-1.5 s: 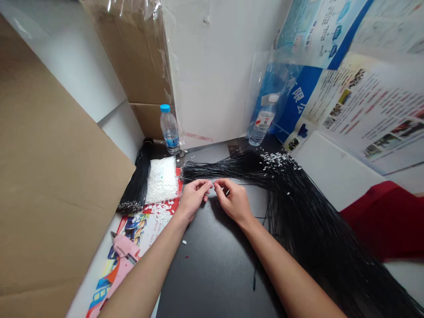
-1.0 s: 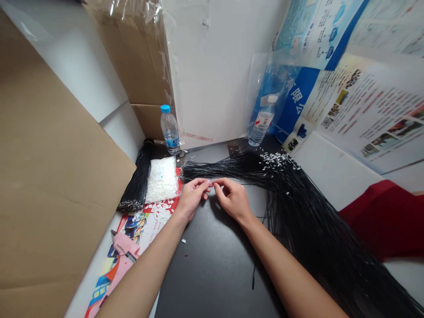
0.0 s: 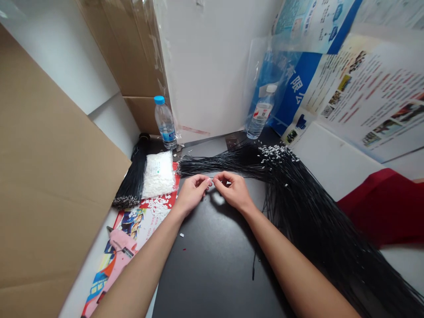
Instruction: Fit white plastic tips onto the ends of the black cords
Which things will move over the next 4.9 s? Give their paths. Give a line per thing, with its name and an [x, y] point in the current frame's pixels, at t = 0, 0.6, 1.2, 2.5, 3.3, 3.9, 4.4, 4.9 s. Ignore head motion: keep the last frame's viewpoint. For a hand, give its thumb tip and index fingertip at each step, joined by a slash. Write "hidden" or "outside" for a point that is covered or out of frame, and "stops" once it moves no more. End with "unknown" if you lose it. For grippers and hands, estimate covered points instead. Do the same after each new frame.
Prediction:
right hand: [214, 180]/[213, 185] [214, 181]/[212, 184] [213, 181]/[213, 185] [214, 182]/[211, 185] [213, 184]/[210, 180] [211, 184]/[211, 174] [212, 182]/[208, 183] [215, 180]/[215, 185]

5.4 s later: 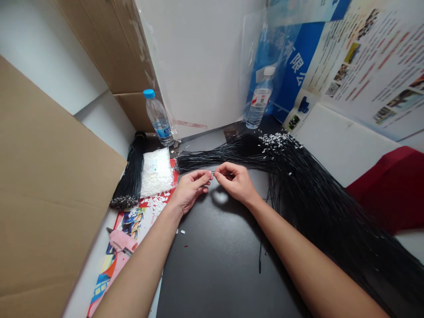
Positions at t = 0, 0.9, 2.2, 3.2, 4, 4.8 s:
left hand: [216, 173]/[212, 175] [213, 172]/[211, 175] [214, 172]/[210, 176] [209, 178]/[207, 181] [213, 172]/[212, 177] [213, 171]/[211, 179]

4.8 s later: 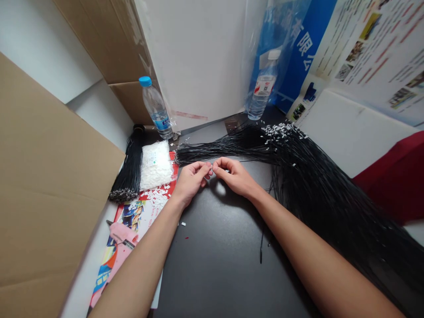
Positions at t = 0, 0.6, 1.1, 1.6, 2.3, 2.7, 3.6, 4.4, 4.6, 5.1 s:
black cord: [213, 167] [213, 167] [213, 167] [211, 167] [211, 165] [211, 166] [210, 164] [209, 165] [210, 162] [344, 29]
white plastic tip: [211, 166] [212, 166] [211, 167] [210, 167] [210, 165] [209, 166] [203, 162] [202, 160] [201, 156] [328, 6]
left hand: [214, 162]/[212, 171] [215, 163]/[212, 171] [214, 163]/[210, 171] [212, 163]/[210, 169] [211, 161]/[210, 167] [211, 161]/[209, 166] [205, 155]/[202, 163] [203, 155]/[202, 162] [200, 154]/[200, 159] [204, 155]/[203, 161]
right hand: [212, 168]/[215, 173] [211, 168]/[214, 174] [212, 168]/[212, 174] [212, 169]/[212, 172] [210, 167]/[211, 170] [211, 168]/[212, 171] [213, 170]/[214, 168] [214, 169]/[214, 172] [216, 164]/[213, 166] [316, 69]/[316, 75]

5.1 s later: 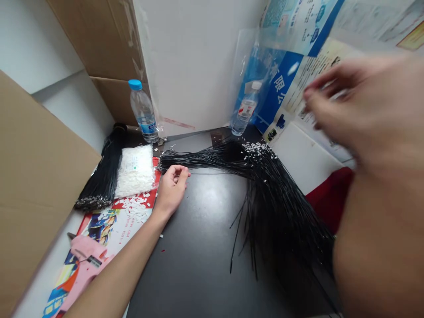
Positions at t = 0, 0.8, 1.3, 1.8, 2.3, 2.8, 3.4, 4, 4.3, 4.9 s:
black cord: hidden hidden [171, 153] [188, 174] [204, 193] [196, 198] [191, 192] [191, 193] [190, 194] [192, 197]
white plastic tip: hidden hidden hidden hidden hidden [181, 191] [182, 191] [187, 193] [187, 193] [189, 197]
left hand: [188, 167]/[187, 171] [139, 140]/[140, 132] [148, 223]/[157, 212] [159, 202]/[163, 200] [166, 198]/[169, 198] [183, 188]/[180, 186] [184, 191]/[181, 188] [189, 192]/[185, 191] [188, 191]/[185, 190] [191, 194]/[187, 191]
right hand: [284, 110]/[284, 114] [176, 174]/[179, 173] [171, 151]/[170, 155] unknown

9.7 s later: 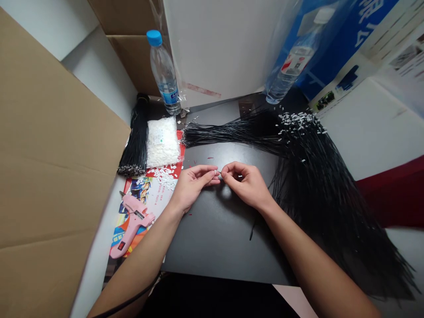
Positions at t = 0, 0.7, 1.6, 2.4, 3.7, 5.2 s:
left hand: [220, 172]/[217, 169] [219, 173]/[216, 172] [219, 173]/[216, 172] [221, 173]/[217, 172] [221, 172]/[217, 171] [184, 162]/[187, 156]

